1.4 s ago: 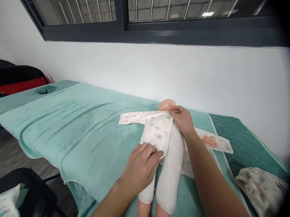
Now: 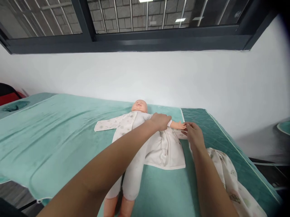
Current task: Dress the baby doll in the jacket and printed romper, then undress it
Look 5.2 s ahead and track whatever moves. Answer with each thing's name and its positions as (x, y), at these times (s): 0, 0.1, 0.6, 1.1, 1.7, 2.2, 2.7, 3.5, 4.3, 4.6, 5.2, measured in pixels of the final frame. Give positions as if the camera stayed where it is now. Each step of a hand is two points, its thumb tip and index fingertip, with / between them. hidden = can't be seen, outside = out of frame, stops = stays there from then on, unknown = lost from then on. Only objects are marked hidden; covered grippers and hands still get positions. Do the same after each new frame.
white printed baby jacket: (155, 142) (155, 142) (153, 138) (152, 138) (147, 135) (146, 130) (135, 132) (121, 133) (131, 138) stops
left hand: (165, 127)/(167, 123) (165, 125)/(167, 121) (161, 126)/(162, 124) (163, 130)/(162, 121) (151, 126)/(157, 113) (141, 111)/(146, 109) (127, 116)/(130, 114) (113, 156)/(113, 149) (107, 157)/(108, 158) (106, 157)/(106, 157) (106, 159)/(107, 159)
right hand: (186, 124)/(183, 124) (180, 126)/(178, 127) (185, 124)/(189, 130) (182, 119)/(176, 122) (149, 143)/(145, 131) (145, 147)/(153, 150) (147, 143)/(145, 139) (132, 155)/(123, 146) (152, 165)/(153, 154) (154, 166)/(156, 156) (154, 168)/(150, 153)

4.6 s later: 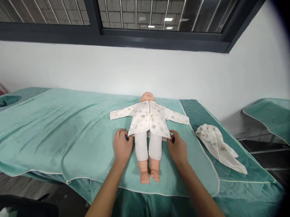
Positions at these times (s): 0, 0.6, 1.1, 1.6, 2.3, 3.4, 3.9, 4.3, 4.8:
baby doll: (149, 130) (149, 130) (149, 130) (149, 128) (151, 121) stops
white printed baby jacket: (149, 119) (149, 119) (149, 119) (150, 116) (152, 114) (153, 114) (150, 114) stops
left hand: (128, 136)/(129, 136) (129, 137)/(130, 137) (127, 125)/(128, 122) (138, 110)/(138, 109) (125, 109)/(128, 108) (110, 107)/(111, 106) (113, 110)/(110, 105) (115, 110)/(113, 105) (116, 110)/(116, 105)
right hand: (169, 137)/(169, 131) (170, 138)/(166, 128) (173, 121)/(172, 121) (162, 111)/(160, 113) (174, 112)/(172, 111) (189, 115)/(191, 113) (155, 100)/(157, 103) unknown

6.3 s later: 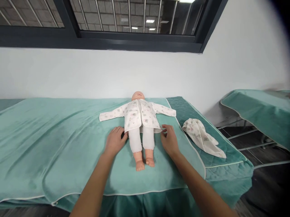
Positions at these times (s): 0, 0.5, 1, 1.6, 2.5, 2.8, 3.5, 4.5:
white printed baby jacket: (141, 115) (141, 114) (145, 112) (157, 115) stops
printed romper pants: (201, 136) (201, 136) (201, 136) (201, 136) (199, 152) (157, 159) hidden hidden
left hand: (127, 132)/(125, 135) (128, 127)/(128, 123) (119, 127)/(118, 125) (112, 131)/(108, 130) (124, 133)/(127, 132) (131, 129)/(132, 126) unknown
right hand: (163, 132)/(161, 126) (174, 133)/(172, 126) (150, 122)/(150, 124) (179, 127)/(179, 126) (184, 132)/(190, 133) (158, 120)/(161, 125) unknown

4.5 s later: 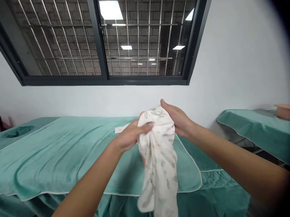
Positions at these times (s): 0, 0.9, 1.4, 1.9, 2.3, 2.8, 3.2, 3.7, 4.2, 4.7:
printed romper pants: (159, 154) (145, 139) (153, 141) (154, 166) (153, 165) (152, 153) (152, 145) (143, 139) (142, 136) (144, 136)
left hand: (154, 126)/(156, 121) (146, 126)/(150, 125) (147, 125)/(150, 123) (155, 155)/(155, 153) (159, 158)/(160, 156) (155, 148)/(155, 142) (151, 137)/(152, 132) (145, 135)/(144, 131) (146, 138)/(145, 131) (141, 136)/(142, 134)
right hand: (162, 101)/(159, 114) (151, 132)/(147, 136) (159, 126)/(150, 127) (160, 157)/(156, 157) (161, 156)/(159, 155) (163, 146)/(161, 143) (162, 137)/(160, 135) (152, 139)/(150, 134) (146, 132)/(148, 132) (145, 137)/(142, 136)

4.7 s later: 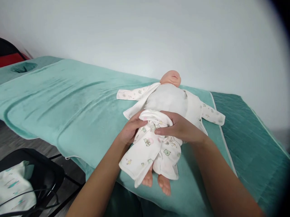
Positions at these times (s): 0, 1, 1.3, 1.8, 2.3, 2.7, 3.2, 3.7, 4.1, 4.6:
printed romper pants: (153, 145) (155, 144) (155, 143) (156, 144) (153, 146) (156, 142) (157, 141) (158, 143) (161, 162) (168, 182)
left hand: (149, 122)/(151, 116) (150, 117)/(154, 112) (150, 117)/(154, 112) (160, 135)/(159, 117) (151, 120)/(152, 114) (152, 118)/(155, 113) (152, 117)/(154, 114) (152, 117)/(154, 112) (151, 142)/(153, 134) (148, 181)/(146, 169)
right hand: (155, 132)/(151, 122) (157, 121)/(150, 113) (157, 121)/(150, 113) (163, 112)/(160, 114) (153, 134)/(148, 125) (158, 125)/(151, 114) (157, 123)/(150, 115) (155, 123)/(149, 115) (156, 138)/(159, 135) (160, 150)/(162, 147)

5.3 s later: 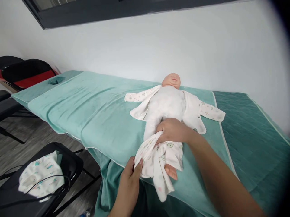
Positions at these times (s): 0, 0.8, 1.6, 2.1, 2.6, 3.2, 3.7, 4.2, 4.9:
printed romper pants: (159, 158) (156, 150) (156, 135) (156, 135) (158, 134) (157, 138) (158, 136) (159, 130) (159, 127)
left hand: (145, 159)/(145, 165) (138, 140)/(141, 136) (144, 114)/(148, 110) (145, 114)/(149, 110) (143, 114)/(147, 112) (148, 118)/(149, 117) (151, 119)/(153, 118) (152, 99)/(149, 100) (150, 95)/(149, 96)
right hand: (155, 144)/(161, 139) (156, 138)/(163, 137) (159, 120)/(164, 124) (155, 119)/(158, 122) (167, 111)/(166, 114) (157, 127)/(160, 125) (162, 114)/(163, 117) (171, 106)/(171, 108) (183, 99)/(186, 97)

